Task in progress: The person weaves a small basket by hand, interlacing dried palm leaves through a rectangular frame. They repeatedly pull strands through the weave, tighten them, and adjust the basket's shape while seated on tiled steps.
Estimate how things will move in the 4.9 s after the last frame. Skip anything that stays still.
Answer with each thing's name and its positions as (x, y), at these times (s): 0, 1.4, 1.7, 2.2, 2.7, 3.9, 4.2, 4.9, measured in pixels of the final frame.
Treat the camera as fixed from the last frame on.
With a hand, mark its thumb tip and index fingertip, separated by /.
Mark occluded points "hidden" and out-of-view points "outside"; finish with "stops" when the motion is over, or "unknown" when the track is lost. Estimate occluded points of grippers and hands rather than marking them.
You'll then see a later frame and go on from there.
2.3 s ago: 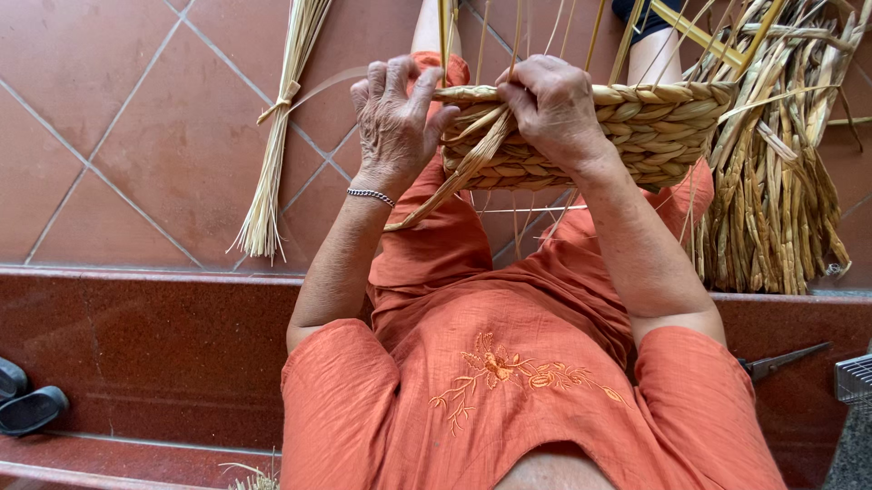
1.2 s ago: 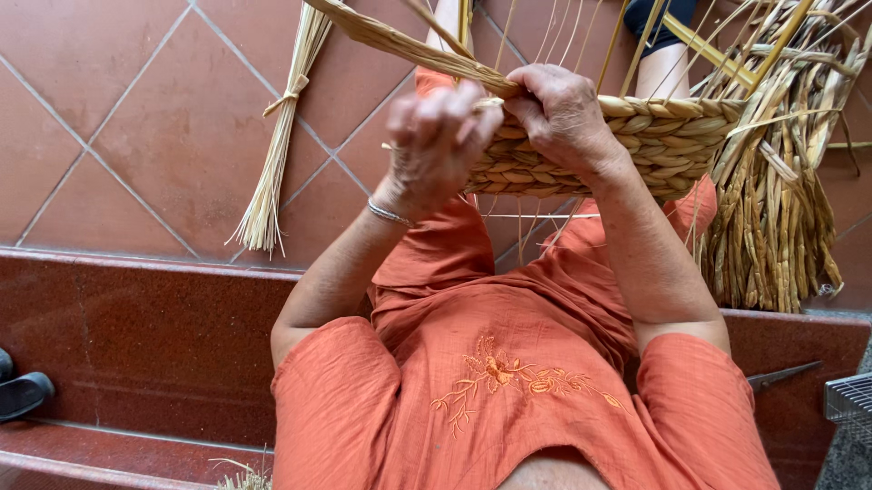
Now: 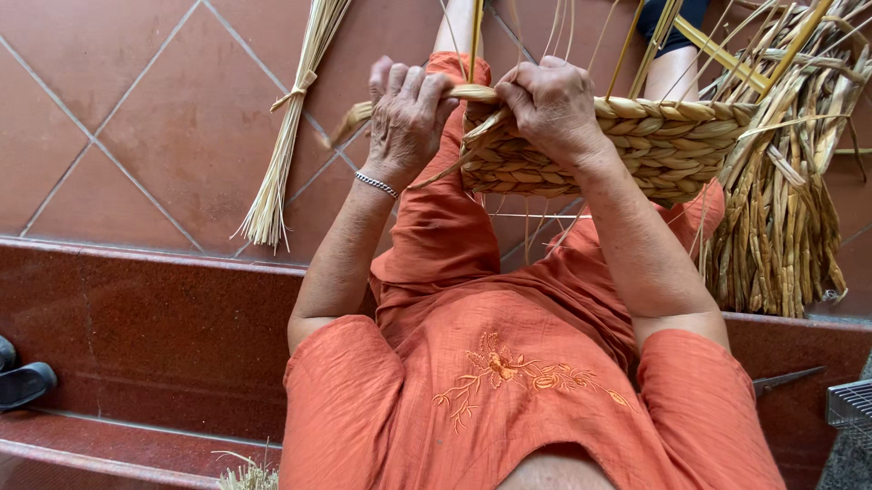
left hand: (460, 99)/(444, 76) (470, 67)/(457, 56) (458, 72)/(456, 87) (475, 69)/(487, 61) (451, 70)/(454, 72) (450, 144)/(454, 129) (467, 142)/(466, 137) (450, 65)/(451, 64)
right hand: (500, 84)/(506, 85) (496, 88)/(491, 73) (494, 76)/(514, 49) (493, 77)/(494, 76) (484, 82)/(478, 77) (490, 78)/(489, 74) (490, 78)/(488, 72) (481, 82)/(481, 76)

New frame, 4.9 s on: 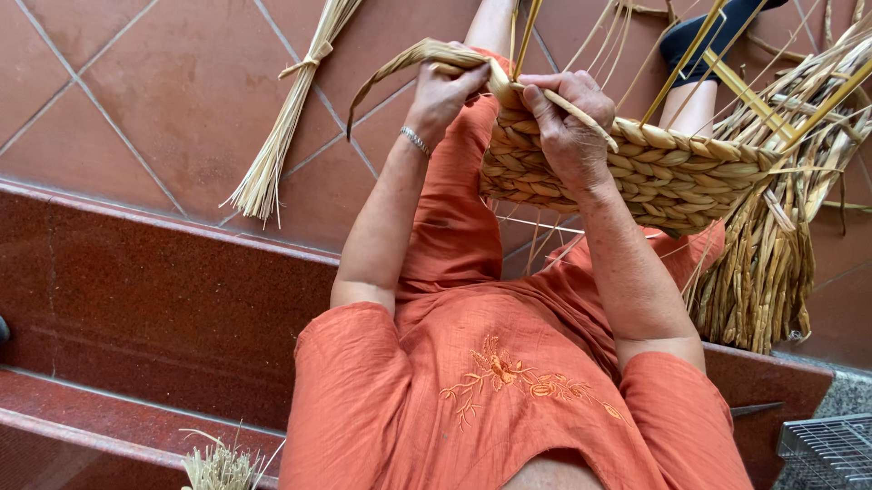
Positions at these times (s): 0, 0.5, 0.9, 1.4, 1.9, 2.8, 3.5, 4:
woven basket on rectangular frame: (627, 167) (635, 173) (634, 163) (628, 169) (616, 167) (621, 168) (626, 170) (650, 167)
left hand: (487, 64)/(488, 63) (507, 73)/(491, 63) (507, 85)/(492, 74) (503, 88)/(497, 78) (493, 91)/(505, 95) (503, 90)/(507, 87) (496, 91)/(498, 95) (510, 89)/(531, 81)
right hand: (525, 87)/(526, 81) (552, 77)/(549, 68) (549, 74)/(545, 69) (540, 67)/(536, 73) (553, 96)/(523, 66) (539, 104)/(539, 92) (587, 57)/(605, 47) (491, 131)/(500, 122)

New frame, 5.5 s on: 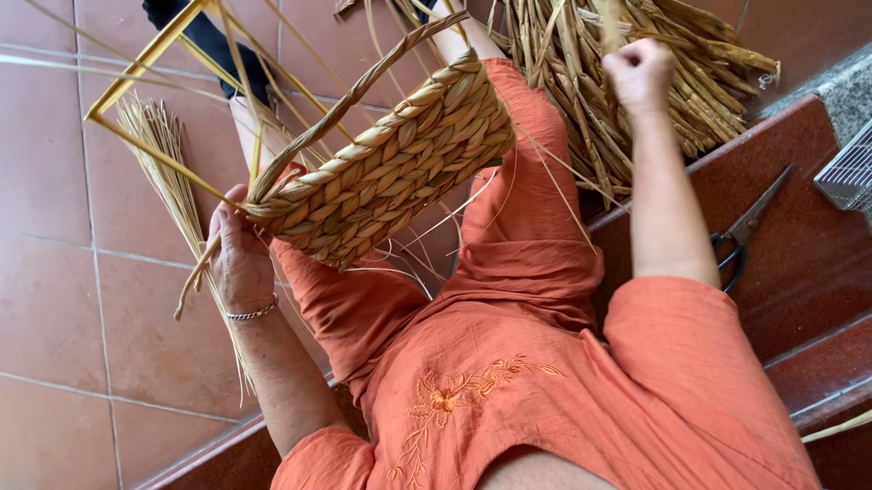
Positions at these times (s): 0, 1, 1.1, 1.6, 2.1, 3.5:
woven basket on rectangular frame: (381, 163) (437, 167) (432, 169) (408, 144) (400, 147) (413, 153)
long dried palm leaf strand: (610, 27) (418, 88) (385, 77) (225, 78) (269, 83) (329, 124)
left hand: (220, 214)/(239, 193) (253, 166)/(259, 145) (266, 162)/(265, 141) (285, 160)/(293, 151) (294, 166)/(289, 127) (190, 281)/(195, 280)
right hand: (610, 57)/(614, 55) (484, 60)/(481, 63) (411, 58)/(415, 48) (227, 53)/(236, 0) (256, 120)/(252, 84) (314, 99)/(314, 105)

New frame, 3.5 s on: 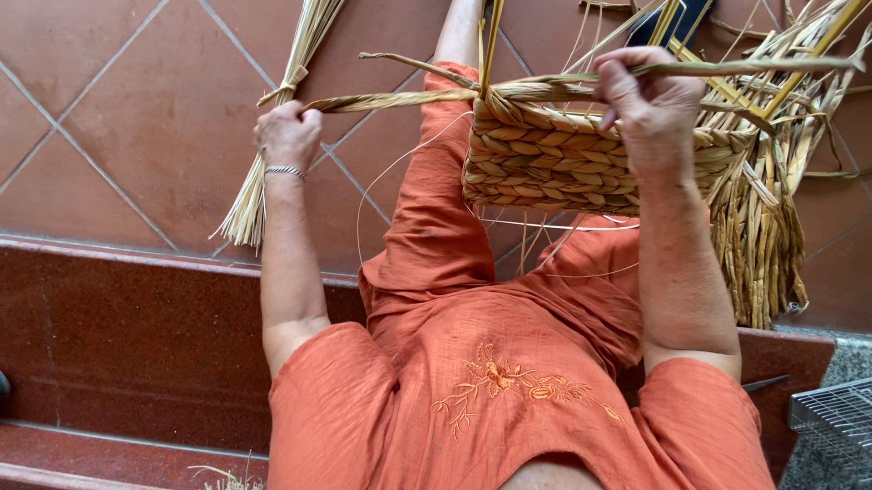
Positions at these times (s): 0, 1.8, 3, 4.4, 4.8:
long dried palm leaf strand: (559, 84) (657, 57) (582, 181) (667, 76) (619, 117)
left hand: (305, 111)/(305, 113) (516, 38)/outside (526, 73)/(517, 73) (538, 88)/(531, 77) (529, 96)/(516, 87)
right hand: (608, 58)/(601, 62) (580, 50)/(573, 51) (550, 144)/(565, 132) (580, 79)/(582, 77) (549, 92)/(582, 87)

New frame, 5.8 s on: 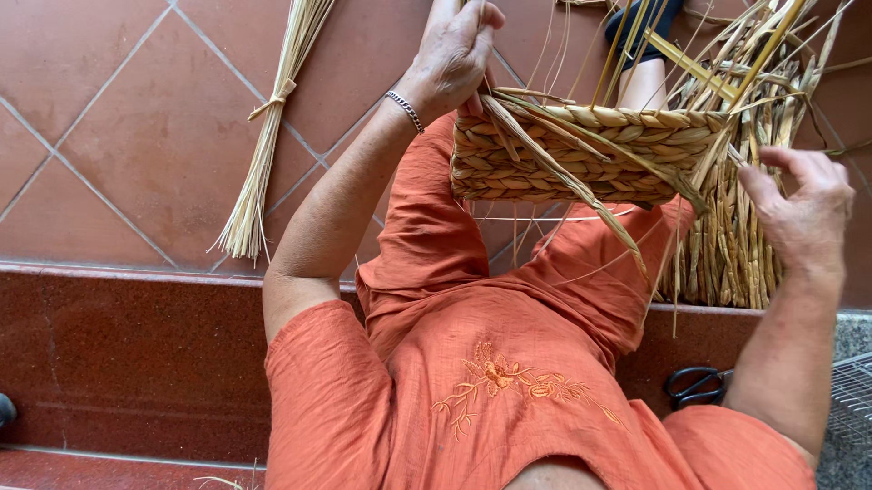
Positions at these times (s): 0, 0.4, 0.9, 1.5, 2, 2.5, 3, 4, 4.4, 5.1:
long dried palm leaf strand: (599, 144) (628, 161) (619, 168) (609, 176) (615, 176) (665, 196) (664, 195) (695, 71) (552, 75) (672, 102)
left hand: (487, 32)/(492, 23) (503, 58)/(506, 36) (515, 104)/(535, 89) (516, 104)/(530, 63) (516, 80)/(521, 73) (518, 99)/(516, 86) (533, 66)/(526, 56) (543, 110)/(558, 94) (545, 120)/(526, 112) (537, 87)/(544, 52)
right hand: (739, 175)/(753, 165) (514, 160)/(539, 117) (557, 82)/(557, 67) (635, 88)/(687, 73) (747, 115)/(764, 110) (533, 90)/(571, 82) (550, 114)/(577, 119) (612, 67)/(622, 64) (565, 50)/(596, 39) (748, 119)/(783, 113)

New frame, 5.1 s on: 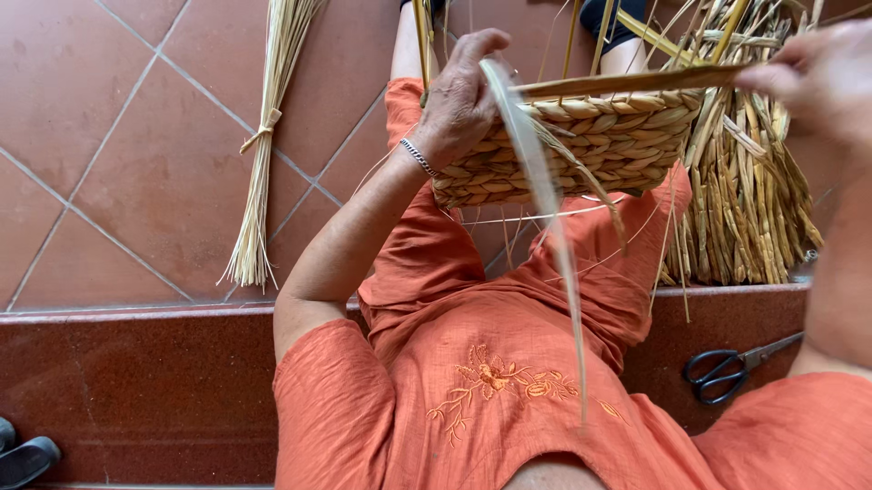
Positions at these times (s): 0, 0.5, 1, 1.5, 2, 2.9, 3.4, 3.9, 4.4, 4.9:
long dried palm leaf strand: (640, 82) (555, 93) (554, 108) hidden hidden hidden hidden hidden hidden hidden
left hand: (502, 85)/(503, 50) (509, 94)/(502, 85) (508, 71)/(501, 63) (518, 55)/(506, 12) (536, 84)/(534, 71) (530, 113)/(529, 103) (523, 61)/(523, 7) outside (554, 126)/(563, 74) (553, 65)/(539, 53)
right hand: (722, 88)/(760, 77) (575, 70)/(602, 55) (552, 110)/(586, 114) (542, 146)/(557, 137) (566, 115)/(576, 110) (548, 97)/(589, 87) (592, 119)/(620, 112) (608, 129)/(620, 123) (668, 130)/(671, 114) (574, 72)/(574, 57)

